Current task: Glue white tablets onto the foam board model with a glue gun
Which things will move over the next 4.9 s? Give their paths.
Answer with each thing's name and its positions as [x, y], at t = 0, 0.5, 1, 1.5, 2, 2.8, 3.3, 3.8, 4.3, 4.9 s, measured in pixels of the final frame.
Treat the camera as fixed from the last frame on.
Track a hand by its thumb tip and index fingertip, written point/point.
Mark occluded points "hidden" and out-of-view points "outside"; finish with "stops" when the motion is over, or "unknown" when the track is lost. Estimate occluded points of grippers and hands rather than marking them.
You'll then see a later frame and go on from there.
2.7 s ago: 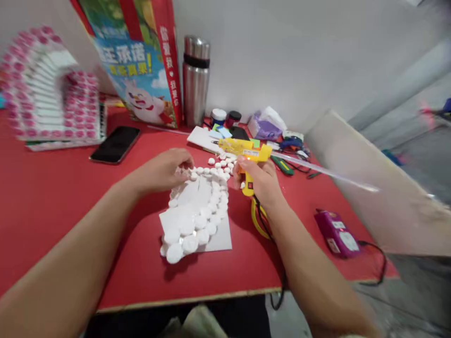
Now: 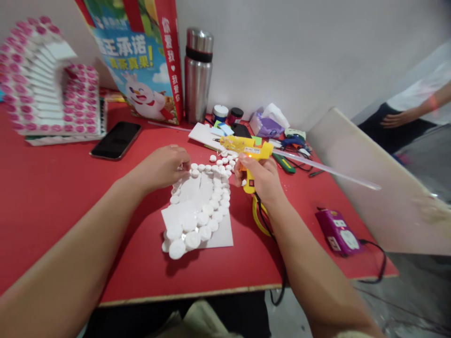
left hand: [189, 171]/[186, 171] [188, 172]/[188, 168] [188, 171]/[187, 174] [186, 172]/[185, 173] [196, 175]/[196, 174] [196, 172]/[195, 175] [197, 172]/[198, 174] [197, 172]/[198, 175] [198, 173]/[200, 173] [183, 168]/[189, 173]

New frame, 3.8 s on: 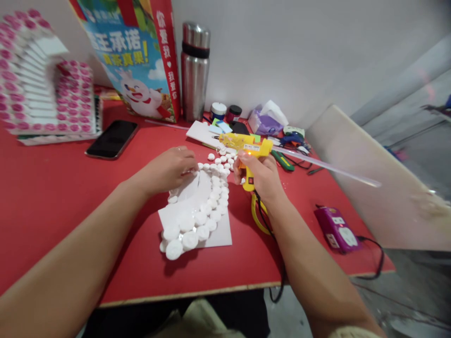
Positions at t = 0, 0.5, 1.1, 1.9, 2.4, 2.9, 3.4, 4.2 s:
yellow hot glue gun: [249, 146] [251, 147] [252, 146] [253, 146] [286, 133] [292, 133] [267, 140] [241, 153]
round white tablet: hidden hidden hidden hidden hidden [212, 150] [208, 137] [193, 150]
left hand: [195, 170]/[196, 174] [196, 172]/[198, 171] [180, 166]/[187, 172] [197, 170]/[199, 170] [200, 167]/[201, 166] [211, 155]/[214, 155] [209, 140]/[210, 134] [195, 153]/[195, 144]
right hand: [238, 150]/[239, 174] [239, 149]/[239, 173] [241, 149]/[241, 172] [242, 148]/[241, 173] [272, 134]/[266, 153] [282, 129]/[272, 148] [258, 140]/[249, 153] [230, 162]/[229, 178]

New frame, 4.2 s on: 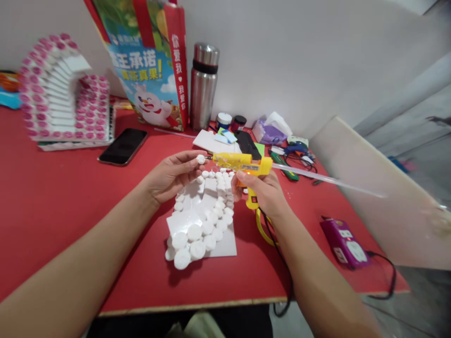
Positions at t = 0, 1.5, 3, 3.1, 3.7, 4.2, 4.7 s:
yellow hot glue gun: [247, 164] [247, 163] [255, 159] [255, 160] [257, 159] [256, 159] [271, 153]
round white tablet: [201, 160] [202, 159] hidden hidden hidden hidden [190, 185]
left hand: [202, 162]/[203, 153] [204, 163]/[203, 155] [191, 186]/[188, 186] [192, 186]/[189, 186] [190, 184]/[189, 187] [188, 183]/[186, 188] [179, 166]/[180, 170]
right hand: [236, 172]/[235, 188] [236, 170]/[242, 189] [243, 165]/[245, 184] [243, 165]/[244, 183] [245, 163]/[244, 184] [244, 163]/[245, 184] [265, 156]/[254, 169]

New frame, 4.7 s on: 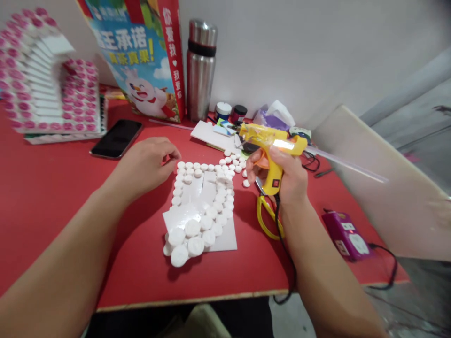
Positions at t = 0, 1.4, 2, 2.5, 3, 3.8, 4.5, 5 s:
yellow hot glue gun: [275, 143] [282, 138] [293, 135] [292, 135] [295, 134] [307, 133] stops
left hand: [175, 159]/[177, 163] [177, 148]/[176, 152] [189, 178]/[187, 180] [188, 178]/[186, 181] [199, 167]/[196, 170] [242, 186]/[248, 187] [241, 161]/[244, 159] [243, 167]/[246, 167]
right hand: [268, 145]/[255, 160] [281, 140]/[267, 157] [292, 134]/[276, 153] [288, 135]/[272, 151] [292, 134]/[276, 147] [304, 130]/[290, 145] [307, 132]/[290, 141] [311, 127]/[287, 143]

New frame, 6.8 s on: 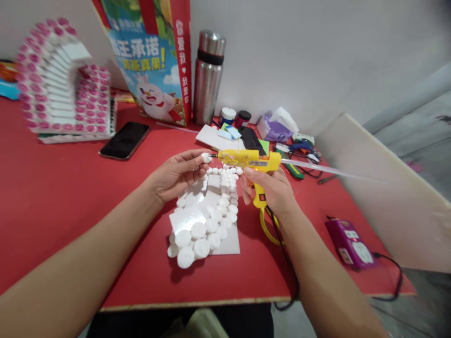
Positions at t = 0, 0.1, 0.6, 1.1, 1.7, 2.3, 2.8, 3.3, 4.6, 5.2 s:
yellow hot glue gun: [255, 161] [255, 162] [255, 162] [256, 160] [265, 155] [270, 152] [271, 152] [272, 152] [278, 149] [281, 148]
round white tablet: [206, 158] [206, 158] [207, 157] [206, 156] [199, 158] [202, 180] stops
left hand: [206, 160]/[207, 152] [207, 160]/[208, 153] [207, 159]/[205, 154] [205, 159]/[205, 153] [203, 160]/[198, 155] [206, 181]/[208, 179] [206, 184]/[205, 184] [205, 183]/[203, 184] [201, 181]/[194, 180] [204, 184]/[204, 183]
right hand: [243, 170]/[248, 189] [243, 169]/[248, 188] [242, 169]/[249, 190] [243, 168]/[250, 189] [255, 161]/[253, 178] [260, 157]/[258, 176] [261, 156]/[258, 175] [262, 157]/[259, 177] [269, 151]/[264, 172] [272, 149]/[265, 168]

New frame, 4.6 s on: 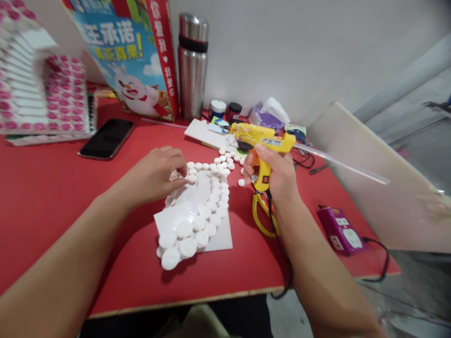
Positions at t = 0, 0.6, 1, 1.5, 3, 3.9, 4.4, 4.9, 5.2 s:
yellow hot glue gun: [265, 140] [269, 139] [268, 138] [270, 138] [288, 132] [251, 144] stops
left hand: [190, 178]/[183, 177] [194, 180]/[194, 179] [193, 179]/[191, 182] [192, 178]/[185, 173] [185, 151]/[182, 153] [172, 148]/[176, 158] stops
right hand: [256, 142]/[252, 165] [259, 139]/[253, 160] [258, 139]/[254, 160] [262, 138]/[255, 159] [281, 128]/[270, 149] [244, 143]/[240, 157] [244, 145]/[239, 160] stops

